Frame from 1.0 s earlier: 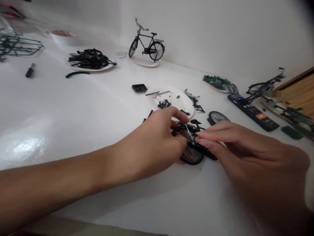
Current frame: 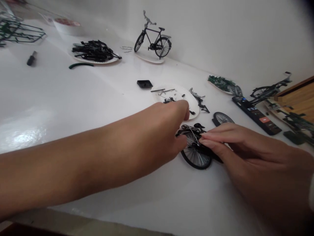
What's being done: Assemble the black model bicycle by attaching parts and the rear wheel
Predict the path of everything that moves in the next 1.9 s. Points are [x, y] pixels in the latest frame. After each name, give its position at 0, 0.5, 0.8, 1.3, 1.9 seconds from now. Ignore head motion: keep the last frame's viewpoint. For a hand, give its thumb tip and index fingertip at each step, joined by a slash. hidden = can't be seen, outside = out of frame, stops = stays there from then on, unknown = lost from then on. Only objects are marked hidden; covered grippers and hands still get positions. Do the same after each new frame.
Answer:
black model bicycle frame with rear wheel: [197, 146] [207, 156] [209, 156] [206, 149] [196, 136]
left hand: [185, 131]/[186, 126] [209, 165]/[201, 139] [202, 158]/[207, 137] [192, 157]/[190, 154] [189, 165]/[172, 174]

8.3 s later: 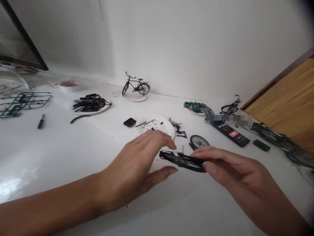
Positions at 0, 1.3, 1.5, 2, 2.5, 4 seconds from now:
black model bicycle frame with rear wheel: [183, 161] [177, 172] [178, 180] [186, 194] [181, 185] [179, 179]
left hand: [172, 167]/[173, 150] [167, 172]/[165, 173] [165, 188]/[170, 190] [160, 194]/[170, 208] [163, 192]/[173, 195] [164, 185]/[168, 175]
right hand: [203, 161]/[193, 157] [180, 175]/[171, 163] [183, 186]/[177, 165] [190, 190]/[183, 176] [184, 195]/[179, 171] [191, 178]/[181, 169]

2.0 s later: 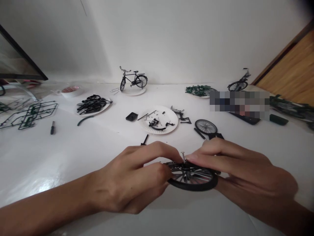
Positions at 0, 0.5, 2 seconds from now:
black model bicycle frame with rear wheel: [190, 174] [185, 167] [184, 162]
left hand: [165, 177]/[175, 189] [167, 175]/[177, 176] [168, 169]/[170, 159]
right hand: [196, 171]/[186, 158] [190, 176]/[181, 154] [197, 160]/[184, 153]

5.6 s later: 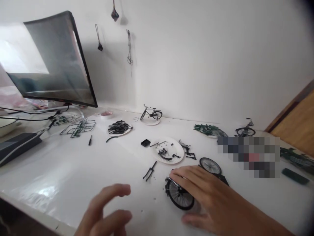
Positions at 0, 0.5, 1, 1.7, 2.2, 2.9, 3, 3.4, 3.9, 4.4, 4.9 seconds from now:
black model bicycle frame with rear wheel: [180, 191] [184, 182] [190, 187] [187, 197] [182, 189] [180, 199] [179, 196] [179, 192] [174, 185] [173, 184] [168, 193]
right hand: [184, 216]/[171, 176] [197, 186]/[182, 176] [197, 167]/[190, 163] [193, 177]/[184, 166] [191, 189]/[183, 168] [192, 203]/[179, 171] [191, 200]/[179, 170] [190, 203]/[180, 174] [189, 203]/[182, 178] [188, 198]/[183, 189] [187, 195]/[180, 185]

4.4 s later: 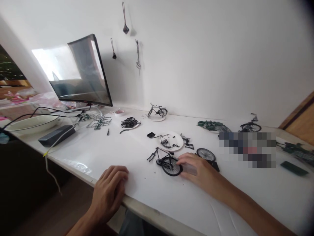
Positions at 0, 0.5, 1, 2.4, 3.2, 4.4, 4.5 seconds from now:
black model bicycle frame with rear wheel: [170, 163] [166, 169] [164, 167] [162, 179] [193, 150] [188, 154] [188, 154]
left hand: [123, 181]/[127, 181] [152, 179]/[155, 169] [152, 173]/[151, 168] [148, 179]/[153, 177] [165, 130]/[165, 131] [170, 145]/[171, 147] [170, 145]/[171, 147]
right hand: [180, 173]/[178, 166] [180, 172]/[176, 164] [179, 170]/[174, 157] [178, 184]/[170, 174] [195, 146]/[191, 148] [189, 151]/[185, 151] [189, 151]/[185, 151]

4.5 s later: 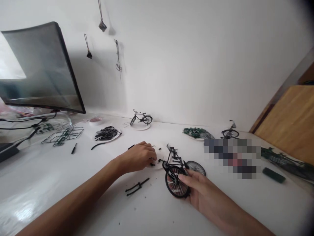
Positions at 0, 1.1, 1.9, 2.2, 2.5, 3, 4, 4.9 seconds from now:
black model bicycle frame with rear wheel: [177, 176] [177, 177] [177, 176] [177, 176] [179, 175] [178, 172] [184, 166] [186, 162]
thin silver wire part: hidden hidden hidden hidden hidden hidden [175, 162] [187, 179]
left hand: [155, 161]/[155, 163] [153, 155]/[156, 155] [156, 161]/[160, 158] [150, 150]/[157, 148] [145, 148]/[149, 148] [154, 155]/[155, 157] [175, 160]/[173, 162] [187, 179]/[182, 182]
right hand: [177, 172]/[172, 171] [177, 173]/[172, 173] [178, 174]/[172, 171] [178, 176]/[174, 170] [180, 175]/[176, 171] [178, 171]/[176, 169] [184, 165]/[177, 162] [187, 165]/[181, 162]

